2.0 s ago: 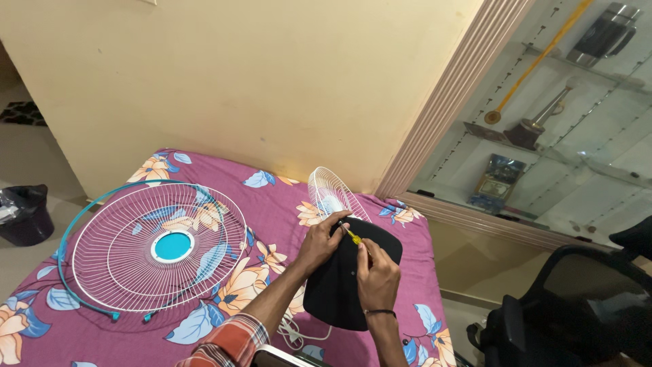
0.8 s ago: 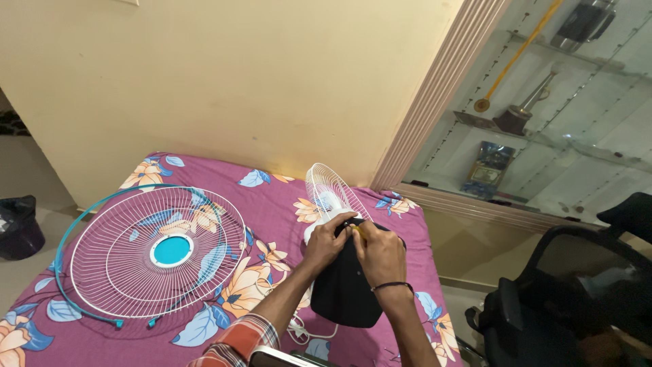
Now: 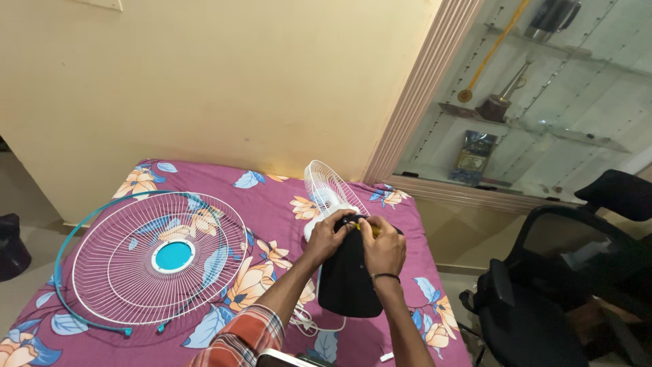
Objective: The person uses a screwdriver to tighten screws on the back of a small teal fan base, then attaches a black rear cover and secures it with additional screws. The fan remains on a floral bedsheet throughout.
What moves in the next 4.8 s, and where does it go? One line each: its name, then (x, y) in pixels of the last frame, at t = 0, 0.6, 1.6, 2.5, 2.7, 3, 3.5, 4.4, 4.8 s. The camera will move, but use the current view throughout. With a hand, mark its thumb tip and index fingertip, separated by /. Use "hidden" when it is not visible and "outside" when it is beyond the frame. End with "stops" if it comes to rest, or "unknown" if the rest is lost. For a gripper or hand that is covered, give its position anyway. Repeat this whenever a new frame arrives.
yellow-handled screwdriver: (367, 228) (364, 229) (377, 242) (380, 246) (376, 243) (369, 239) (382, 238) (374, 238) (374, 234)
table fan with black base: (346, 252) (345, 251) (359, 258) stops
left hand: (354, 225)/(353, 212) (356, 228)/(357, 216) (362, 232)/(362, 221) (363, 233)/(362, 222) (365, 233)/(364, 222) (361, 230)/(360, 218) stops
right hand: (362, 217)/(368, 218) (365, 232)/(370, 235) (381, 243)/(382, 245) (383, 243)/(382, 241) (379, 245)/(380, 246) (374, 237)/(376, 252) (383, 242)/(386, 233) (378, 245)/(378, 233) (379, 239)/(378, 232)

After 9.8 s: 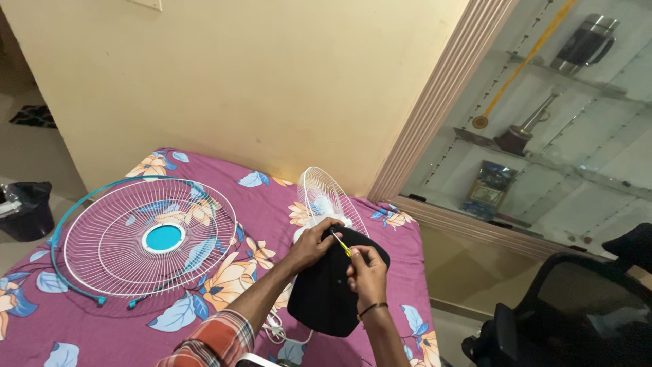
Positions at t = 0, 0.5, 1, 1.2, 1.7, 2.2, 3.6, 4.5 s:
yellow-handled screwdriver: (347, 251) (347, 244) (344, 244) (345, 244) (352, 255) (349, 251) (346, 245) (362, 257)
right hand: (353, 248)/(349, 250) (354, 258)/(346, 246) (348, 258)/(343, 240) (344, 248)/(349, 252) (357, 252)/(352, 257) (352, 263)/(353, 250) (350, 246)/(343, 250) (360, 265)/(367, 254)

